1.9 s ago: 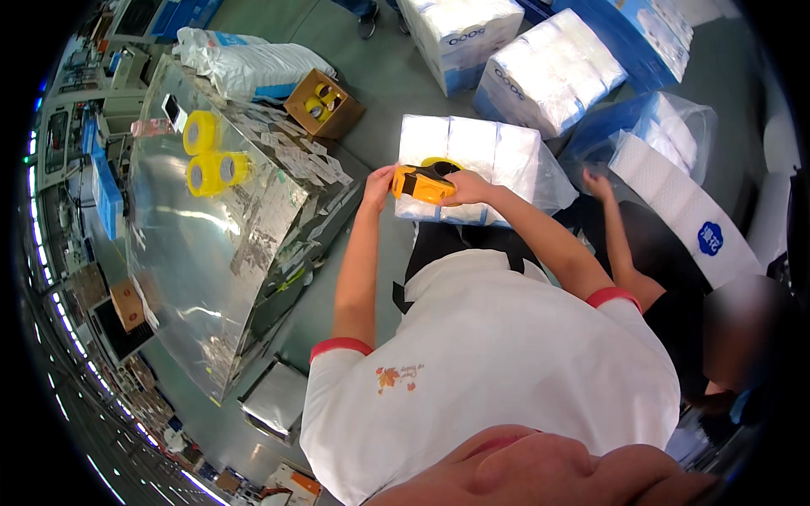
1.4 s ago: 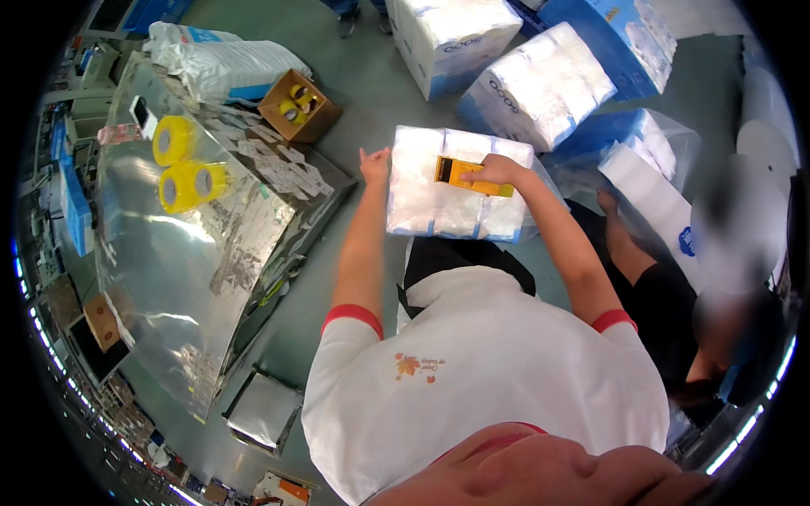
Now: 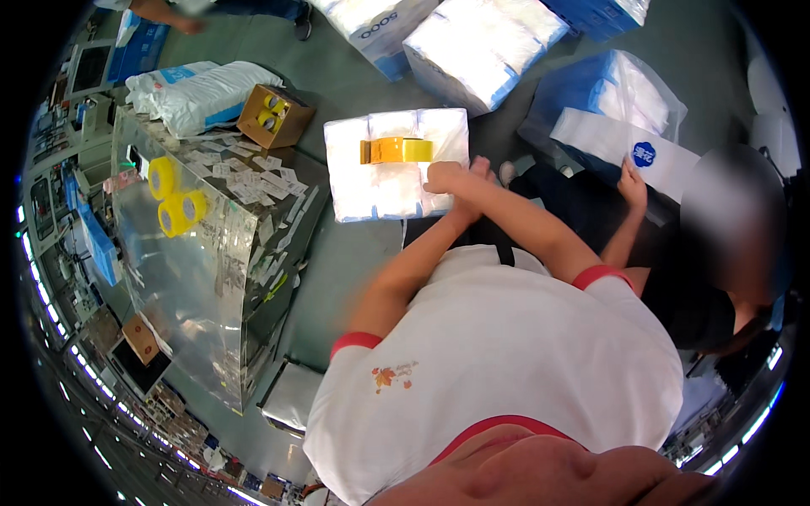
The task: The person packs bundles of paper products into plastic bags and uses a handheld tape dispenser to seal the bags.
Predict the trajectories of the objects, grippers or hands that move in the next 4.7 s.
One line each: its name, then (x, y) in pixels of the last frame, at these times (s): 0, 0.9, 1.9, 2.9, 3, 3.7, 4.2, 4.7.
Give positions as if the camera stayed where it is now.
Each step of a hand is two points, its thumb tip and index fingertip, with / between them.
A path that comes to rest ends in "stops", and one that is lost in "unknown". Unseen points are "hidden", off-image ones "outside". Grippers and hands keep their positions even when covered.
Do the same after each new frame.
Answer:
yellow handheld tape dispenser: (396, 151) (442, 158) (474, 184) (409, 183) (417, 190) (521, 177) (537, 195) (511, 166)
left hand: (489, 188)/(488, 171) (454, 178)/(438, 160) (434, 162)/(441, 153) (354, 177)/(329, 178) (363, 182)/(332, 184) (478, 201)/(473, 184) (430, 174)/(412, 156) (476, 184)/(473, 183)
right hand: (434, 188)/(440, 181) (436, 162)/(456, 165) (487, 208)/(499, 193) (392, 183)/(411, 184) (408, 194)/(431, 193) (503, 189)/(513, 180) (537, 202)/(545, 209) (514, 190)/(523, 189)

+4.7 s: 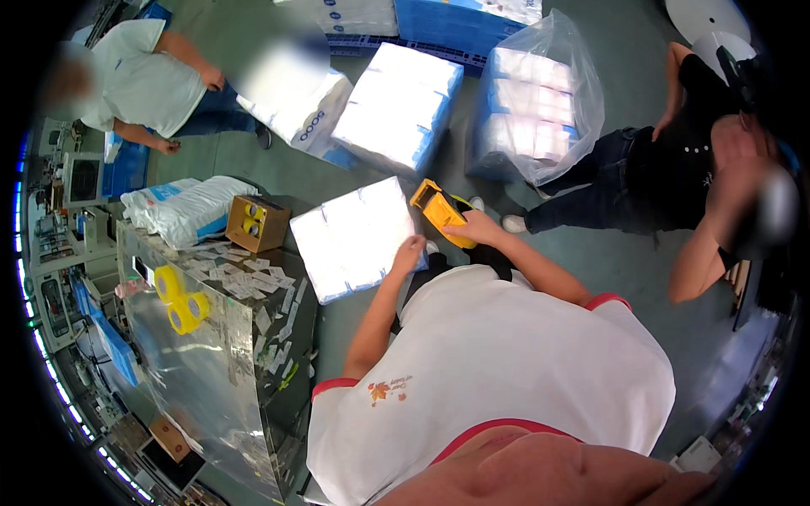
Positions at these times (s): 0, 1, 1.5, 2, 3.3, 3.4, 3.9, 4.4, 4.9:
yellow handheld tape dispenser: (443, 213) (632, 108) (588, 23) (582, 8) (583, 87) (580, 102) (535, 101) (544, 83) (588, 57)
clear plastic bag over a paper bundle: (534, 104) (530, 96) (529, 95) (540, 95) (520, 114) (518, 114) (535, 106) (532, 106) (522, 112)
left hand: (422, 239)/(422, 238) (514, 154)/(510, 158) (524, 136)/(522, 149) (526, 179)/(525, 181) (508, 114)/(490, 100) (497, 120)/(485, 95) (519, 86)/(515, 85) (537, 93)/(527, 91) (553, 111)/(544, 105)
right hand: (446, 232)/(461, 228) (631, 118)/(625, 125) (591, 42)/(594, 43) (586, 19)/(583, 22) (602, 84)/(590, 78) (599, 99)/(589, 93) (555, 99)/(545, 94) (564, 82)/(555, 76) (610, 69)/(601, 58)

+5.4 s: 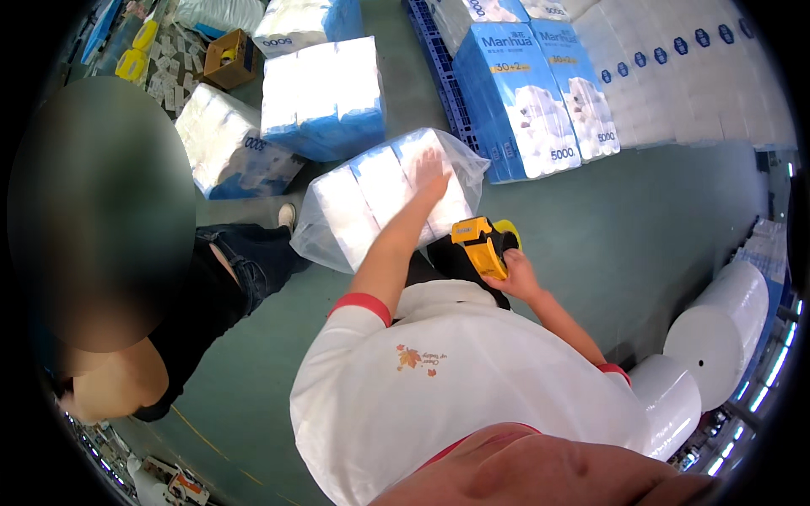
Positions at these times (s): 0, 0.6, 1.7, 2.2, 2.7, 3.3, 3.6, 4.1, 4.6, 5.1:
yellow handheld tape dispenser: (485, 247) (491, 233) (435, 229) (448, 241) (451, 239) (448, 241) (450, 240) (450, 237) (449, 234) (459, 265)
left hand: (451, 177)/(443, 155) (382, 212)/(365, 204) (387, 126)/(381, 127) (389, 138)/(375, 125) (367, 177)/(368, 173) (357, 237)/(350, 229) (412, 253)/(414, 244) (441, 207)/(439, 186) (446, 227)/(448, 203) (425, 217)/(419, 192)
right hand: (487, 278)/(502, 265) (496, 263)/(502, 247) (440, 248)/(441, 251) (446, 253)/(449, 258) (448, 239)/(447, 246) (447, 243)/(446, 250) (449, 243)/(446, 250) (450, 242)/(447, 251) (450, 240)/(448, 249) (461, 265)/(458, 275)

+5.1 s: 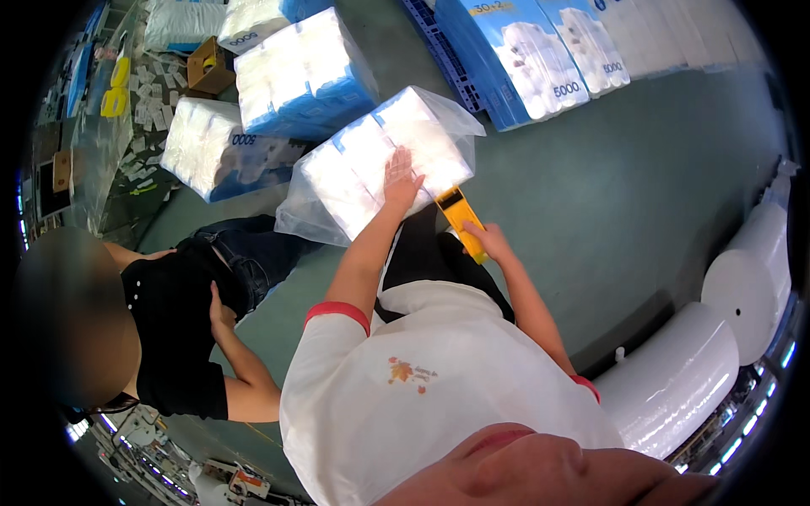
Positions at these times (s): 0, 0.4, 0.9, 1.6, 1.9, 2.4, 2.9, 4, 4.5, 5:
yellow handheld tape dispenser: (463, 224) (461, 217) (484, 271) (409, 251) (395, 238) (396, 241) (403, 237) (411, 231) (415, 231) (417, 240)
left hand: (423, 178)/(410, 153) (417, 202)/(403, 177) (468, 239)/(468, 233) (394, 203)/(405, 216) (359, 163)/(363, 164) (342, 132)/(327, 123) (332, 187)/(326, 171) (381, 275)/(387, 275) (402, 233)/(401, 218) (375, 206)/(362, 185)
right hand: (465, 224)/(465, 235) (459, 220)/(470, 225) (487, 292)/(497, 286) (414, 272)/(427, 270) (400, 251)/(410, 258) (393, 246)/(406, 261) (402, 239)/(408, 250) (412, 220)/(411, 227) (416, 222)/(416, 233) (420, 245)/(424, 253)

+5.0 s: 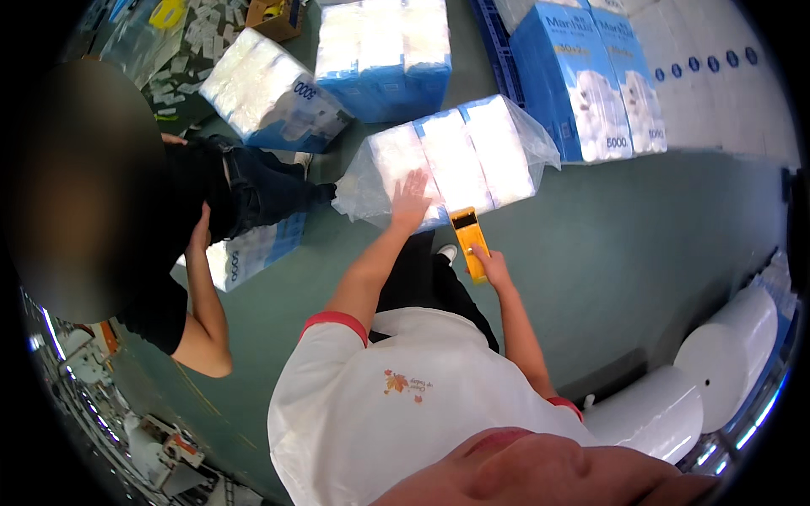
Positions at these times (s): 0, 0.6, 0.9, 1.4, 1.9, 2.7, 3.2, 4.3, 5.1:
yellow handheld tape dispenser: (471, 244) (471, 251) (515, 302) (508, 263) (460, 184) (416, 176) (423, 187) (463, 138) (458, 163)
left hand: (430, 201)/(424, 177) (414, 239)/(408, 222) (395, 228)/(367, 221) (406, 173)/(409, 158) (413, 195)/(406, 173) (406, 215)/(400, 213) (386, 188)/(390, 185) (419, 175)/(416, 178) (489, 155)/(471, 147)
right hand: (475, 249)/(473, 258) (470, 248)/(479, 254) (513, 290)/(513, 294) (512, 267)/(514, 279) (465, 200)/(471, 201) (438, 188)/(439, 179) (448, 196)/(453, 180) (450, 139)/(463, 144) (458, 160)/(470, 156)

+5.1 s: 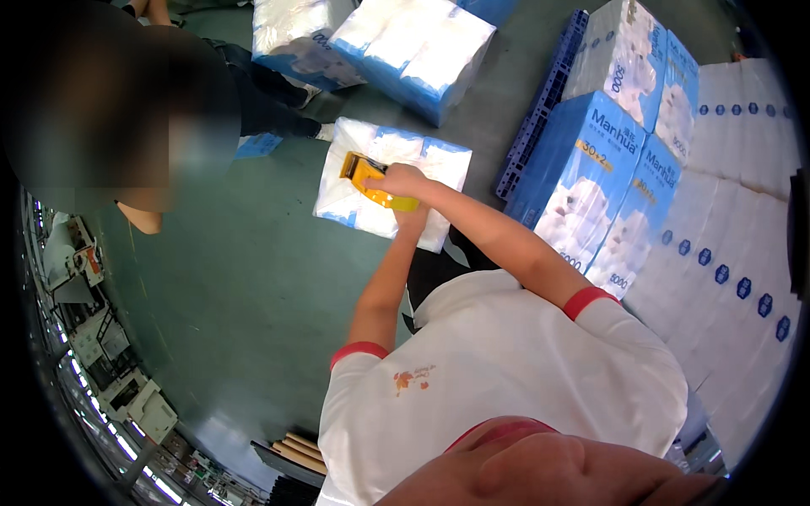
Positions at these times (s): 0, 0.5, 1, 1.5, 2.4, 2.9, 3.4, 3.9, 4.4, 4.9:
yellow handheld tape dispenser: (377, 181) (487, 206) (502, 213) (413, 232) (397, 203) (498, 242) (510, 235) (521, 240) (434, 207) (323, 205)
left hand: (430, 190)/(421, 172) (419, 197)/(402, 184) (455, 201)/(446, 190) (391, 200)/(401, 199) (337, 170)/(318, 168) (358, 176)/(337, 163) (452, 245)/(459, 232) (406, 180)/(390, 163) (391, 219)/(399, 218) (326, 218)/(336, 212)
right hand: (372, 180)/(398, 182) (482, 210)/(495, 207) (506, 229)/(519, 225) (424, 251)/(442, 246) (383, 200)/(411, 206) (492, 238)/(500, 251) (498, 234)/(510, 234) (524, 235)/(522, 248) (426, 236)/(446, 226) (321, 245)/(336, 229)

